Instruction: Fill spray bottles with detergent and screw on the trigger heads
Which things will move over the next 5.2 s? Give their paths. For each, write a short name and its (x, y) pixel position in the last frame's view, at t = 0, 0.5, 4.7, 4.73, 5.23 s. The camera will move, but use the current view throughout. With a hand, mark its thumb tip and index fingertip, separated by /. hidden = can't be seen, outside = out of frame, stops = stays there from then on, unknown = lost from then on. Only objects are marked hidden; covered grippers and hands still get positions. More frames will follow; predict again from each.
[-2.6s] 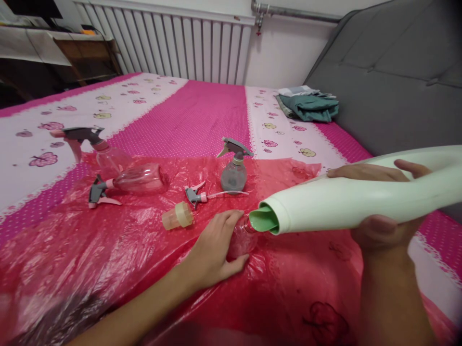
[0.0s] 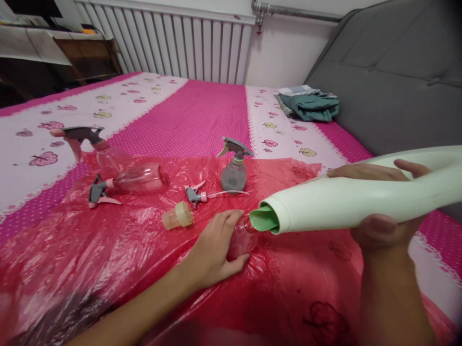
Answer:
left hand: (244, 252)/(246, 214) (244, 252)/(245, 214) (244, 250)/(235, 208) stops

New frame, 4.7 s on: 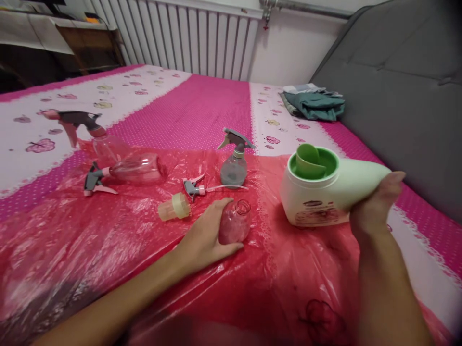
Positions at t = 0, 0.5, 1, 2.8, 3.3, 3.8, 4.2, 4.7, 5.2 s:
pale green detergent bottle: hidden hidden (328, 188) (346, 189) (349, 191) (353, 193) (357, 194) (360, 195) (364, 197)

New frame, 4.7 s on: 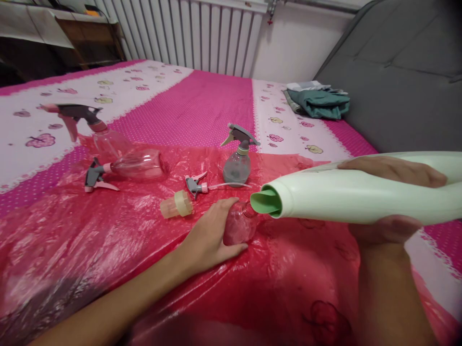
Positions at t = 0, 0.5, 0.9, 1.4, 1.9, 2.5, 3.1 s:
right hand: (391, 222)/(336, 171) (410, 232)/(342, 169) (390, 226)/(338, 171) (382, 221)/(337, 172) (380, 220)/(337, 172) (394, 229)/(339, 171) (380, 227)/(338, 170)

